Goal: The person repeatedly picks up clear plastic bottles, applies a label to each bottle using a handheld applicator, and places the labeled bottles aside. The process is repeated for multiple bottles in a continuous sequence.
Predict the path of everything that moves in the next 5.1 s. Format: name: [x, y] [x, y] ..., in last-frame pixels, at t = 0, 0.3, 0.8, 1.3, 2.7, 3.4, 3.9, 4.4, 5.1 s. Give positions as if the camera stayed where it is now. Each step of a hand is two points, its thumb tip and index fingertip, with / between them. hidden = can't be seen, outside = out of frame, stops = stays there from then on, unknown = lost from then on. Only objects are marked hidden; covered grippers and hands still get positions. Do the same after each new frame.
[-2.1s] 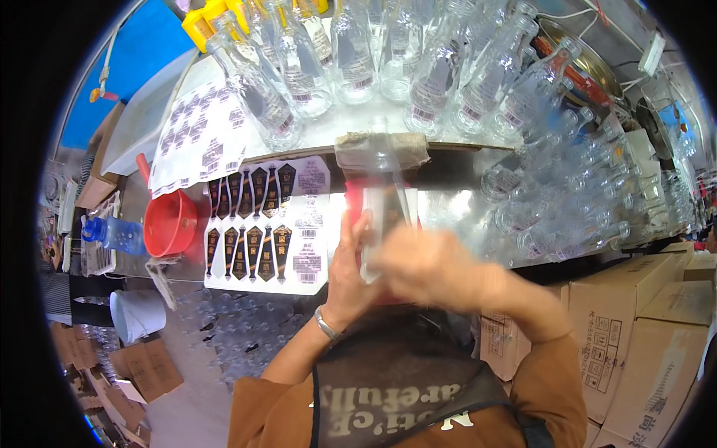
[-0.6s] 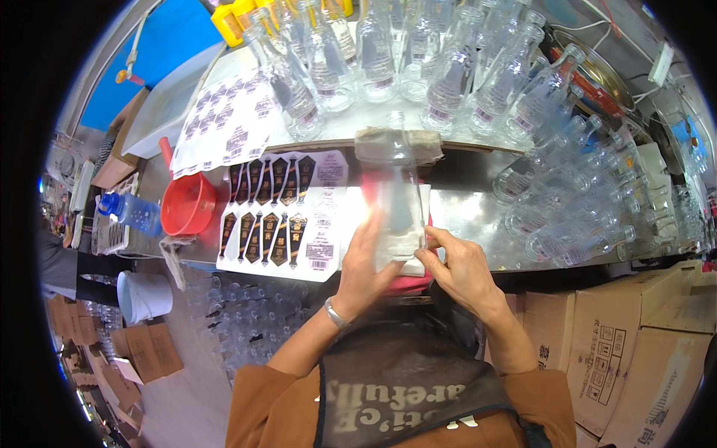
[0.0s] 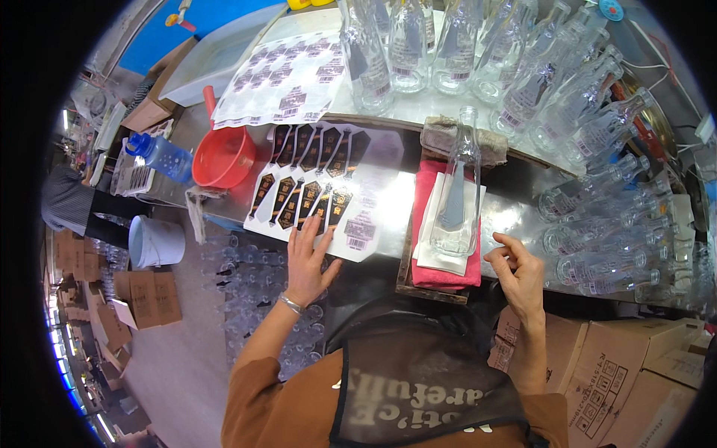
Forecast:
black scraper card: hidden hidden hidden hidden [472, 261] [478, 253] [490, 155] [473, 198] [444, 261]
clear barcode label: [360, 230] [360, 230] [360, 249] [457, 200] [449, 208] [451, 206] [454, 205] [462, 210] [441, 206]
left hand: [340, 261]/[331, 228] [344, 264]/[337, 230] [351, 264]/[352, 259] [451, 218]/[458, 211] [446, 215]/[455, 174] [449, 220]/[455, 177] [433, 259]/[426, 185] [442, 255]/[411, 183] [425, 254]/[416, 187]
right hand: [492, 256]/[495, 236] [491, 260]/[495, 241] [484, 266]/[492, 240] [447, 257]/[472, 220] [460, 209]/[463, 191] [476, 199]/[470, 191] [488, 166]/[490, 146] [465, 186]/[466, 180] [461, 247]/[465, 235]

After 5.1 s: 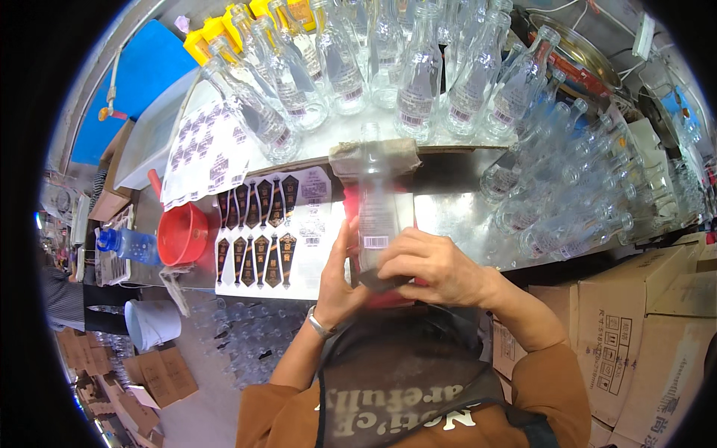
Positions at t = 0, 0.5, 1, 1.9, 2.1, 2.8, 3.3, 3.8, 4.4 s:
clear bottle: [378, 211] [382, 212] [386, 214] [437, 280] [662, 231] [617, 137] [620, 136] hidden hidden
clear bottle: hidden hidden hidden hidden hidden hidden hidden [626, 190] [571, 204]
black scraper card: [383, 279] [393, 167] [383, 187] [625, 257] [680, 283] [635, 141] [642, 144] [641, 167] [633, 257]
left hand: [376, 272]/[344, 214] [381, 272]/[350, 217] [380, 271]/[348, 218] [387, 265]/[369, 201] [386, 263]/[368, 202] [381, 231]/[372, 197] [399, 228]/[397, 197] [382, 231]/[381, 200] [407, 275]/[407, 214]
right hand: [398, 260]/[396, 249] [402, 185]/[397, 167] [398, 210]/[399, 195] [432, 245]/[438, 213] [713, 197]/[703, 172] [627, 114]/[633, 113] [640, 120]/[640, 126] [652, 151]/[653, 151] [646, 138]/[648, 105]

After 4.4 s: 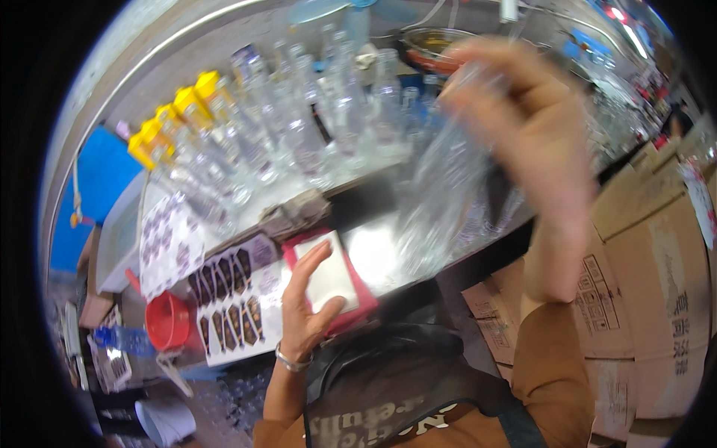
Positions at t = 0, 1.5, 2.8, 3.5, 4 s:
clear bottle: [443, 185] [327, 254] [292, 249] [309, 251] [311, 251]
black scraper card: [500, 196] [374, 318] hidden [354, 258] [343, 262]
black tie-shaped label: [254, 317] [254, 317] [315, 279] [336, 272] [335, 277]
left hand: [343, 296]/[328, 248] [323, 288]/[306, 260] [260, 328]/[279, 291] [323, 276]/[295, 238] [321, 262]/[297, 226]
right hand: [451, 95]/[452, 67] [344, 288]/[346, 259] [306, 302]/[299, 293] [316, 224]/[324, 214] [304, 225]/[315, 226]

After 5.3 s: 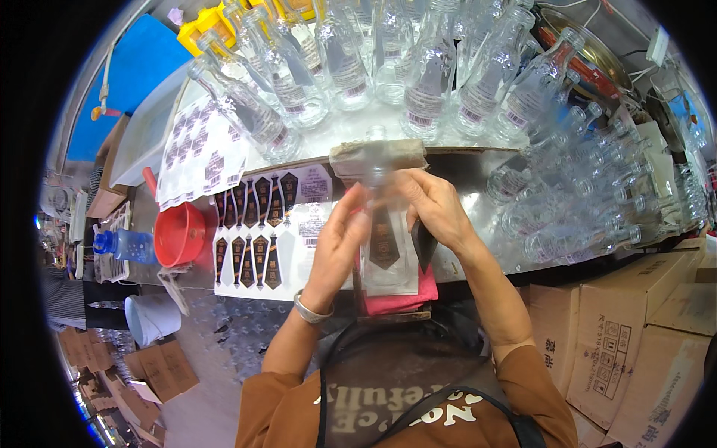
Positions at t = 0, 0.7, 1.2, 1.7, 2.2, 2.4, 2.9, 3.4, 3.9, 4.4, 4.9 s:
black scraper card: [423, 243] [421, 273] [420, 274] [424, 286] [428, 297] [428, 297] [433, 260] [418, 245] [416, 241] [434, 200] [380, 161]
left hand: [364, 214]/[359, 185] [369, 184]/[372, 177] [373, 184]/[371, 179] [366, 238]/[365, 208] [375, 249]/[367, 209] [375, 249]/[367, 209] [370, 245]/[353, 201] [380, 232]/[373, 187] [376, 229]/[373, 186] [377, 229]/[360, 177] [381, 231]/[351, 175]
right hand: [394, 178]/[386, 183] [382, 233]/[395, 185] [387, 233]/[396, 185] [398, 248]/[405, 212] [397, 252]/[402, 215] [397, 252]/[401, 215] [400, 203]/[397, 199] [385, 182]/[386, 194] [381, 183]/[389, 183] [438, 187]/[435, 173] [398, 157]/[388, 131]

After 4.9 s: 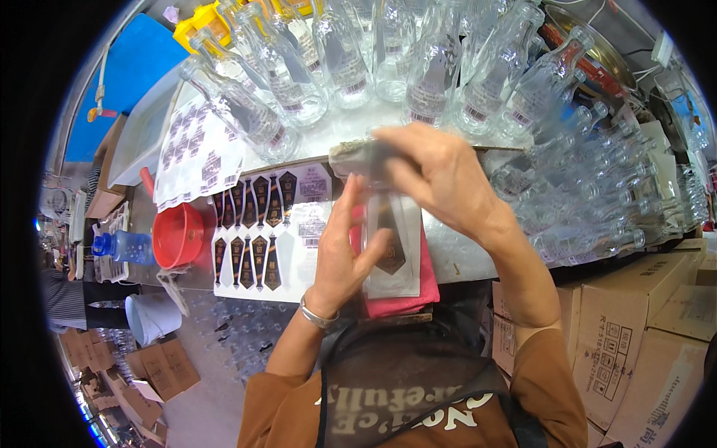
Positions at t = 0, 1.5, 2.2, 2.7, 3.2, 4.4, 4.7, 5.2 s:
clear bottle: [387, 222] [385, 217] [385, 218] [384, 213] [382, 219] [386, 213] [391, 209] [394, 208]
black scraper card: [381, 160] hidden hidden hidden [419, 240] [447, 292] hidden hidden
black tie-shaped label: [389, 241] [389, 228] [390, 241] [386, 240] [382, 238] [387, 221] stops
left hand: [382, 232]/[351, 174] [369, 278]/[336, 213] [393, 284]/[346, 223] [395, 288]/[347, 220] [383, 291]/[345, 220] [399, 280]/[354, 213] [399, 282]/[369, 230] [301, 305]/[279, 281]
right hand: [399, 157]/[389, 129] [402, 269]/[391, 257] [405, 248]/[395, 238] [401, 260]/[396, 256] [427, 259]/[415, 248] [421, 244]/[406, 240] [419, 268]/[421, 239] [431, 279]/[432, 240]

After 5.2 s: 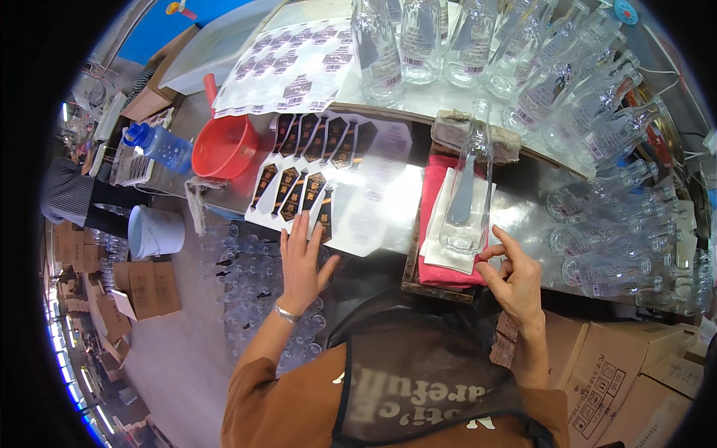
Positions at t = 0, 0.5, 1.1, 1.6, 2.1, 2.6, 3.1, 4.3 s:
black scraper card: hidden hidden hidden hidden hidden [490, 281] [480, 261] [478, 256]
black tie-shaped label: [324, 218] [279, 184] [323, 205] [333, 219] stops
clear barcode label: [375, 193] [375, 193] [374, 187] [369, 222] [449, 177] [461, 201] stops
left hand: [333, 257]/[322, 225] [273, 195]/[273, 187] [372, 229]/[369, 194] [368, 259]/[374, 230] [450, 225]/[448, 173] [449, 217]/[467, 181] [449, 214]/[463, 175] unknown
right hand: [481, 265]/[493, 228] [467, 256]/[488, 218] [467, 258]/[485, 219] [461, 256]/[482, 220] [455, 255]/[479, 217] [479, 236]/[487, 211] [470, 209]/[473, 193] [470, 206]/[473, 194]

